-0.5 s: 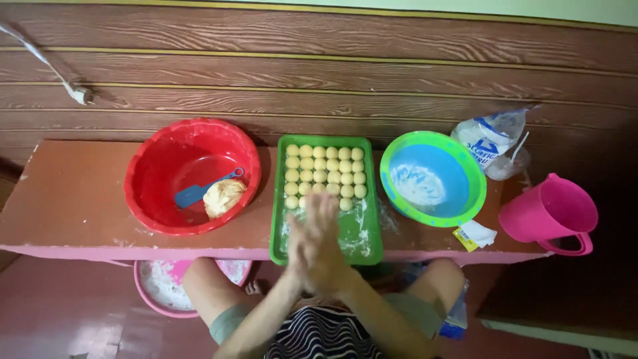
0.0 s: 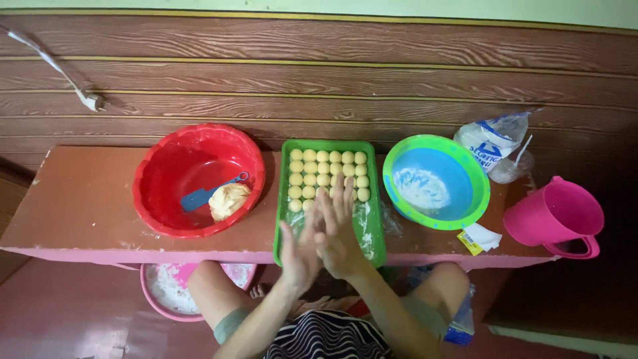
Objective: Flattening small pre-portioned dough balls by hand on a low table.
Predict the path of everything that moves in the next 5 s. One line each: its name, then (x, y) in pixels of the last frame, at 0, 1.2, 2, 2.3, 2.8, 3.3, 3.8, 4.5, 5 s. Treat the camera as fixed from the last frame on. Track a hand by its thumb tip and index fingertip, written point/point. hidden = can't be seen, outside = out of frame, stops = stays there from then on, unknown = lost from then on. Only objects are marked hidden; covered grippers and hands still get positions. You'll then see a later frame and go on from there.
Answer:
left hand: (275, 220)/(316, 196) (255, 214)/(298, 179) (259, 206)/(297, 176) (267, 221)/(310, 192) (264, 214)/(302, 178) (275, 212)/(314, 182) (285, 216)/(333, 204) (286, 214)/(313, 196) (362, 309)/(376, 217)
right hand: (315, 236)/(318, 191) (298, 259)/(298, 206) (289, 293)/(285, 236) (307, 258)/(307, 213) (302, 266)/(301, 212) (297, 283)/(299, 232) (324, 221)/(328, 185) (324, 233)/(321, 189) (378, 209)/(358, 182)

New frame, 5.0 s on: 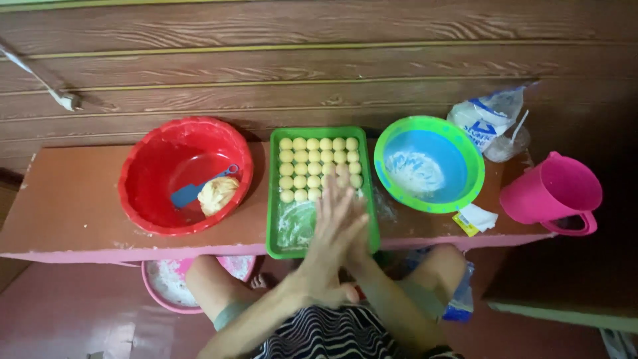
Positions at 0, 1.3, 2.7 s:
left hand: (353, 304)/(368, 208) (289, 207)/(315, 173) (293, 219)/(326, 204)
right hand: (371, 199)/(351, 172) (320, 218)/(335, 176) (297, 220)/(294, 185)

